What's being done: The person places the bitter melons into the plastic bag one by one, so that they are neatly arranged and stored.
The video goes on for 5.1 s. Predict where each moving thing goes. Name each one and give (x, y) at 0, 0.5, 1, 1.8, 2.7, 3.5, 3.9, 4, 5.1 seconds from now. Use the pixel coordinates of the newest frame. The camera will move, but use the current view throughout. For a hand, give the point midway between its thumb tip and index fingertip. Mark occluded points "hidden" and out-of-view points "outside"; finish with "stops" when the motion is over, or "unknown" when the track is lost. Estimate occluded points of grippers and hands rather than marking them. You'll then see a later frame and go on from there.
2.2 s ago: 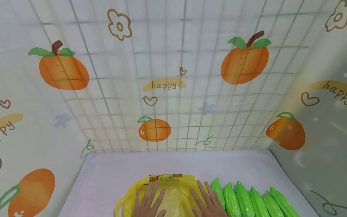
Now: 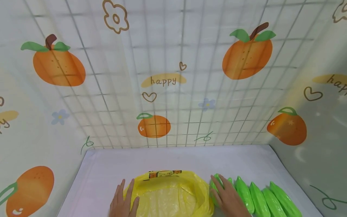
green bitter melon: (215, 190) (215, 190) (215, 190) (214, 189) (213, 189) (213, 189) (213, 189) (213, 189) (210, 183)
left hand: (149, 185) (139, 188) (138, 188) (138, 188) stops

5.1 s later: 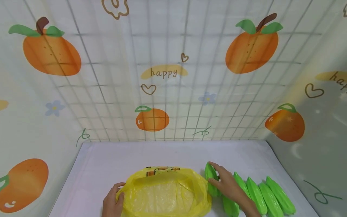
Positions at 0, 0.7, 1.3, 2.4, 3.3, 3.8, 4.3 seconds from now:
green bitter melon: (212, 180) (213, 172) (207, 170) (191, 173) (173, 191) (167, 198) (160, 199)
right hand: (217, 168) (219, 161) (213, 157) (199, 159) (182, 175) (175, 183) (169, 183)

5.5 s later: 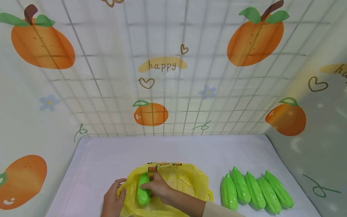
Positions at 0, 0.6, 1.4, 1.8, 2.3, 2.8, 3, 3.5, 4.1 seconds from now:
right hand: (158, 176) (154, 178) (153, 180) (154, 179) (164, 176) (178, 167) (186, 164) (208, 162) (229, 166)

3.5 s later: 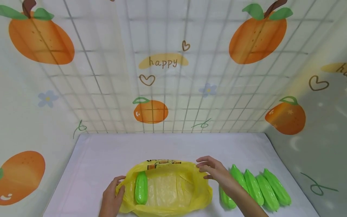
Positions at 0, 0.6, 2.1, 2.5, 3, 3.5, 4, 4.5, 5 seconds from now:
green bitter melon: (227, 194) (227, 194) (229, 190) (228, 190) (228, 191) (226, 190) (225, 185) (223, 182) (220, 180)
right hand: (208, 160) (228, 164) (230, 173) (229, 174) (228, 174) (227, 173) (226, 169) (224, 167) (221, 164)

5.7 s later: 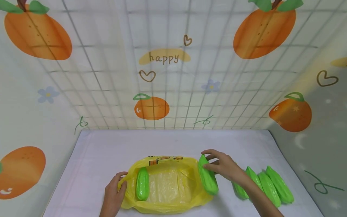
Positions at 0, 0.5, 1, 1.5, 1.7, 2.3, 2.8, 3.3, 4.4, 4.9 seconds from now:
green bitter melon: (207, 175) (196, 177) (184, 184) (174, 185) (170, 185) (161, 185) (156, 183) stops
right hand: (211, 158) (200, 160) (189, 167) (180, 167) (177, 167) (171, 168) (168, 167) (167, 166) (170, 168) (177, 167)

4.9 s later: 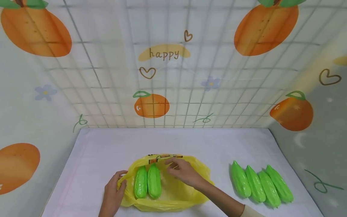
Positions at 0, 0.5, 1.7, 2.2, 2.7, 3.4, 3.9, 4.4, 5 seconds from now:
green bitter melon: (241, 180) (241, 180) (241, 180) (241, 180) (241, 179) (240, 179) (239, 179) (238, 177) (231, 174)
right hand: (177, 164) (199, 157) (244, 160) (245, 160) (243, 161) (240, 162) (240, 162) (238, 160) (233, 157)

